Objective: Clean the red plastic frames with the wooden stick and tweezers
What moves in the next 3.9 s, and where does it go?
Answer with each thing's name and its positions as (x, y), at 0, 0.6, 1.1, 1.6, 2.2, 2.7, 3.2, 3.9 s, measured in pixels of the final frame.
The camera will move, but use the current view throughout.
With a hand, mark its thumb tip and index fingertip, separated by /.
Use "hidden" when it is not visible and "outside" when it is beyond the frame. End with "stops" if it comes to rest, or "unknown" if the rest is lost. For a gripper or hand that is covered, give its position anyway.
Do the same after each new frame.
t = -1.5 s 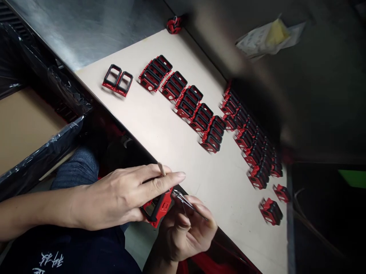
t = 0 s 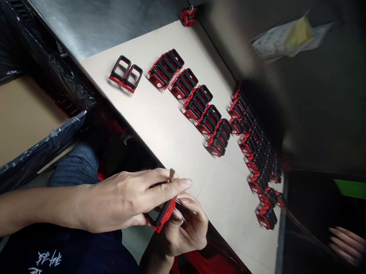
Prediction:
red and black plastic frame: (161, 213) (161, 213) (160, 212) (162, 216) (165, 192) (155, 89) (142, 88) (142, 88)
red and black plastic frame: (157, 79) (157, 79) (157, 79) (157, 79) (157, 79) (157, 79) (161, 73) (180, 156)
long wooden stick: (172, 176) (166, 172) (166, 170) (169, 178) (162, 153) (222, 150) (255, 173) (290, 225)
small metal clipper-style tweezers: (183, 209) (184, 207) (183, 205) (175, 224) (183, 201) (203, 197) (221, 194) (243, 211)
left hand: (151, 207)/(191, 186) (153, 210)/(198, 184) (148, 207)/(194, 181) (147, 206)/(194, 189) (153, 218)/(202, 160) (153, 115)/(164, 84) (174, 74)/(162, 72) (224, 166)/(181, 166)
right hand: (173, 206)/(180, 201) (179, 203)/(182, 200) (180, 210)/(190, 206) (170, 215)/(180, 212) (172, 182)/(169, 172) (204, 171)/(191, 183) (214, 172)/(200, 177) (230, 184)/(222, 179)

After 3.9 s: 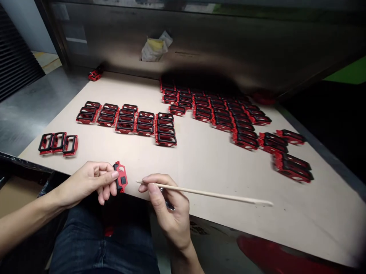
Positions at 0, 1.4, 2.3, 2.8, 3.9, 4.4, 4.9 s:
long wooden stick: (205, 193) (197, 179) (184, 167) (188, 170) (190, 172) (194, 177) (195, 187)
small metal clipper-style tweezers: (168, 202) hidden (148, 190) (150, 189) (166, 186) (155, 189) (154, 193)
right hand: (148, 182)/(140, 182) (138, 177)/(133, 183) (135, 176)/(133, 183) (136, 176)/(133, 183) (157, 173)/(151, 174) (141, 178)/(136, 182) (135, 181)/(132, 187)

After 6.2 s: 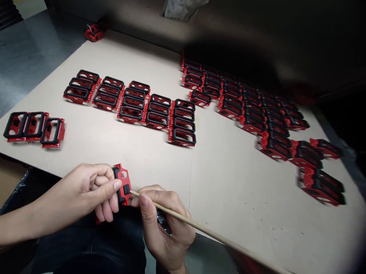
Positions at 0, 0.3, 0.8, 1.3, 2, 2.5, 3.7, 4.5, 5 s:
long wooden stick: (212, 234) (219, 233) (216, 236) (205, 233) (224, 233) (245, 231) (219, 227) (227, 223) (204, 222)
small metal clipper-style tweezers: (162, 221) (164, 223) (164, 223) (166, 222) (166, 223) (166, 224) (183, 234) (160, 218) (158, 218)
left hand: (131, 190)/(117, 200) (131, 193)/(116, 202) (129, 180)/(116, 201) (129, 182)/(116, 203) (130, 182)/(116, 204) (133, 188)/(117, 203) (117, 184)/(110, 209) (124, 183)/(115, 203) (129, 184)/(118, 199)
right hand: (142, 195)/(137, 202) (143, 196)/(137, 205) (144, 197)/(137, 202) (142, 194)/(136, 195) (147, 196)/(139, 199) (146, 197)/(140, 206) (162, 199)/(154, 200) (138, 191)/(134, 202) (142, 188)/(136, 196)

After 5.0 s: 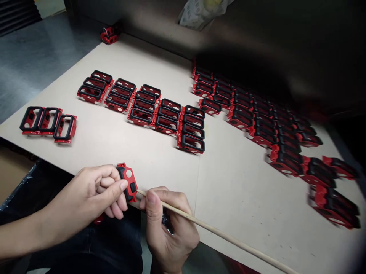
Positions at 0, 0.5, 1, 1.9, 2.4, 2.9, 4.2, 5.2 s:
red and black plastic frame: (128, 183) (125, 183) (124, 185) outside outside outside outside outside
long wooden stick: (216, 232) (221, 235) (197, 245) outside (171, 245) (82, 219) (87, 240) (85, 232)
small metal clipper-style tweezers: (167, 223) (168, 227) (179, 234) hidden hidden hidden outside (134, 263)
left hand: (138, 186)/(125, 200) (134, 184)/(121, 200) (130, 181)/(122, 201) unknown
right hand: (150, 191)/(145, 199) (147, 195)/(141, 205) (157, 195)/(150, 188) outside (115, 252)/(109, 261) (95, 249)/(99, 245) outside outside/(135, 268)

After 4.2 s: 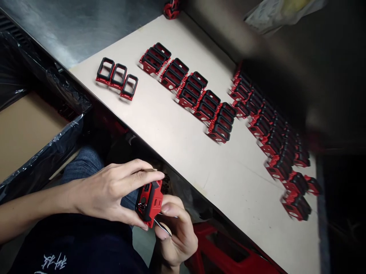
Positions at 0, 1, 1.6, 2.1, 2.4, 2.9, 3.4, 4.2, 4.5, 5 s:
long wooden stick: (153, 170) (149, 166) (153, 179) stops
small metal clipper-style tweezers: (162, 225) (180, 193) (166, 216) (166, 216) (165, 215) stops
left hand: (152, 230)/(166, 179) (151, 224)/(166, 178) (152, 221)/(169, 187) (149, 220)/(167, 188) (149, 220)/(168, 188) (150, 220)/(166, 188) (150, 218)/(165, 186) (149, 218)/(165, 189) (148, 216)/(165, 190) (148, 215)/(163, 189)
right hand: (160, 230)/(160, 211) (179, 202)/(180, 196) (165, 214)/(167, 207) (163, 214)/(166, 207) (163, 213)/(165, 207) (162, 210)/(164, 205) (166, 211)/(165, 207) (162, 211)/(166, 205) stops

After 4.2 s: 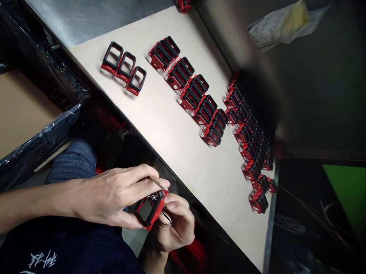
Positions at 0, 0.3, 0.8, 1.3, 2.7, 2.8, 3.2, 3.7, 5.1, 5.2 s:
red and black plastic frame: (150, 209) (150, 208) (150, 207) (150, 205) (140, 196) (141, 197) (143, 195) (146, 194) (164, 172) (164, 174)
long wooden stick: (158, 183) (158, 183) (157, 181) (156, 177) (140, 167) (143, 168) (147, 169) (151, 172) (195, 152) (194, 152)
small metal clipper-style tweezers: (164, 214) (164, 213) (164, 212) (165, 209) (169, 201) (179, 205) (184, 206) (184, 213) (195, 192) (193, 187)
left hand: (150, 218)/(168, 191) (149, 216)/(168, 191) (148, 215)/(165, 190) (149, 219)/(167, 185) (128, 203)/(164, 178) (130, 207)/(162, 174) (135, 214)/(162, 172) (138, 223)/(162, 172) (157, 188)/(183, 152) (160, 192)/(181, 153)
right hand: (161, 210)/(166, 205) (160, 210)/(165, 204) (159, 209)/(164, 204) (162, 205)/(163, 201) (158, 184)/(166, 189) (168, 184)/(173, 186) (172, 187)/(170, 184) (166, 191)/(169, 185) (200, 179)/(170, 177) (196, 178)/(167, 180)

